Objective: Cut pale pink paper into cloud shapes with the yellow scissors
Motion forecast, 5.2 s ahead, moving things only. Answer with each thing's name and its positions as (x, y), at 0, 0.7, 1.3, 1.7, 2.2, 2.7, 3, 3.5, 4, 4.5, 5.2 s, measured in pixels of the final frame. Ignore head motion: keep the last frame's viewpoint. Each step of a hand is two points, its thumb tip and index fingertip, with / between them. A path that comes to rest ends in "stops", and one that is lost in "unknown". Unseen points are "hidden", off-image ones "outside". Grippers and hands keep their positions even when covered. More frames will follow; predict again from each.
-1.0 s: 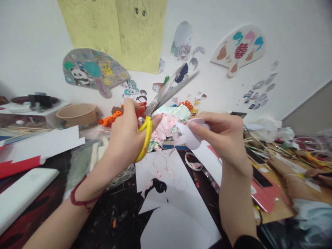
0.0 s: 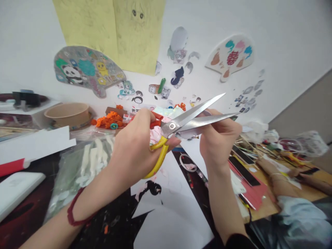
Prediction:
pale pink cloud-shaped paper piece: (190, 131) (189, 132) (187, 133) (186, 133) (186, 133) (188, 134) (189, 134) (191, 136) stops
left hand: (174, 138)/(155, 125) (175, 138)/(154, 128) (175, 139)/(152, 132) (175, 138)/(152, 133) (175, 140)/(152, 135) (175, 140)/(152, 137) (173, 141)/(153, 138) (172, 143)/(150, 140) (172, 144)/(151, 139) (167, 141)/(150, 130) (172, 145)/(154, 137)
right hand: (196, 117)/(199, 113) (195, 118)/(198, 114) (193, 119)/(195, 117) (193, 119)/(194, 119) (194, 118)/(195, 119) (195, 119)/(195, 118) (197, 121)/(198, 119) (198, 123)/(199, 122) (198, 125)/(199, 125) (199, 122)/(200, 122) (201, 123)/(198, 121)

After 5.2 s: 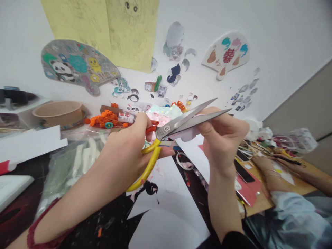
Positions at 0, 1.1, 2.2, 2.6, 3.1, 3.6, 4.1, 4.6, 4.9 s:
yellow and red handled scissors: (165, 130) (166, 130) (139, 108) (138, 105) (165, 130) (167, 132) (166, 134) stops
pale pink cloud-shaped paper piece: (187, 134) (185, 132) (185, 131) (180, 130) (184, 136) (185, 137) (187, 139) stops
left hand: (167, 144)/(147, 136) (169, 145)/(149, 138) (143, 124)/(127, 111) (146, 118)/(126, 118) (166, 141)/(144, 136) (169, 145)/(145, 138) (168, 145)/(147, 143) (166, 148)/(147, 144) (165, 147)/(144, 144)
right hand: (195, 121)/(193, 119) (194, 119)/(192, 118) (189, 119)/(188, 120) (184, 119)/(187, 117) (193, 118)/(194, 115) (194, 120)/(195, 121) (196, 121)/(196, 124) (195, 122)/(195, 125) (195, 122)/(197, 128)

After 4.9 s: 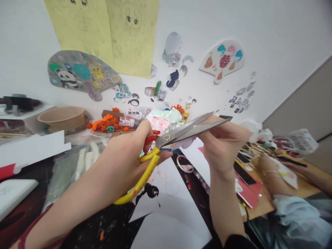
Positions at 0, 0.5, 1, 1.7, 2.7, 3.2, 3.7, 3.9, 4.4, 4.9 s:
yellow and red handled scissors: (165, 138) (165, 138) (146, 113) (151, 124) (167, 139) stops
pale pink cloud-shaped paper piece: (186, 142) (185, 143) (178, 142) (165, 140) (199, 132) (196, 136) (193, 139) stops
left hand: (165, 149)/(146, 146) (164, 151)/(145, 147) (152, 123)/(142, 125) (162, 140)/(147, 129) (176, 154)/(149, 139) (173, 153)/(151, 143) (171, 155)/(152, 145) (172, 155)/(151, 147) (174, 156)/(151, 148) (171, 154)/(149, 146)
right hand: (192, 125)/(194, 131) (192, 126)/(192, 129) (180, 130)/(181, 130) (162, 134)/(163, 132) (207, 123)/(207, 127) (203, 128)/(204, 131) (202, 128)/(202, 132) (202, 129)/(204, 131) stops

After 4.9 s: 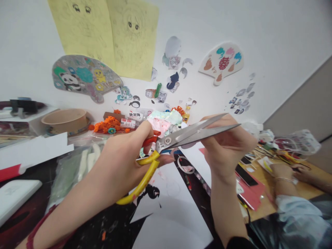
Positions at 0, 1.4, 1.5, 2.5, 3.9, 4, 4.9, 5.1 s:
yellow and red handled scissors: (167, 142) (148, 121) (147, 121) (141, 120) (149, 123) (144, 123) (136, 120) (146, 124)
pale pink cloud-shaped paper piece: (190, 140) (167, 141) (167, 140) (166, 146) (168, 144) (167, 145) (161, 147) (162, 148)
left hand: (171, 154)/(151, 147) (166, 141)/(146, 130) (165, 140)/(146, 130) (167, 139)/(144, 127) (162, 140)/(139, 134) (161, 141)/(133, 132) (160, 135)/(138, 126) (164, 144)/(136, 133)
right hand: (199, 129)/(204, 131) (167, 135)/(167, 133) (166, 135)/(166, 134) (165, 136)/(166, 136) (169, 135)/(171, 138) (167, 137)/(169, 138) (161, 139)/(163, 139) (161, 137)/(164, 140)

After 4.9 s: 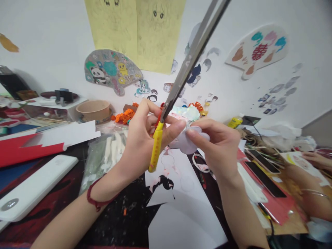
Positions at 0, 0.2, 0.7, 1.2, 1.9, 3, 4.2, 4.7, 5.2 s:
yellow and red handled scissors: (167, 110) (175, 115) (184, 123) (177, 118) (170, 116) (170, 116) (184, 125) (189, 131) (190, 134)
pale pink cloud-shaped paper piece: (189, 140) (189, 141) (195, 142) (198, 125) (197, 125) (196, 122) (200, 137) (197, 143) (195, 147)
left hand: (190, 127)/(167, 117) (192, 137)/(164, 124) (195, 144)/(171, 129) (195, 139)/(166, 125) (189, 134)/(167, 121) (194, 130)/(164, 124) (198, 149)/(170, 131) (195, 151)/(173, 134) (193, 154)/(175, 137)
right hand: (187, 132)/(190, 132) (188, 130)/(191, 133) (191, 129)/(190, 130) (196, 126)/(197, 128) (186, 133)/(188, 127) (184, 133)/(185, 135) (187, 146)/(189, 146) (186, 154)/(183, 148) unknown

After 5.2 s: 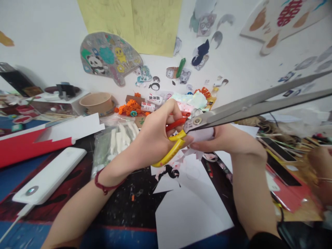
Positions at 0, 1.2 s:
yellow and red handled scissors: (196, 122) (192, 116)
pale pink cloud-shaped paper piece: (201, 136) (206, 129)

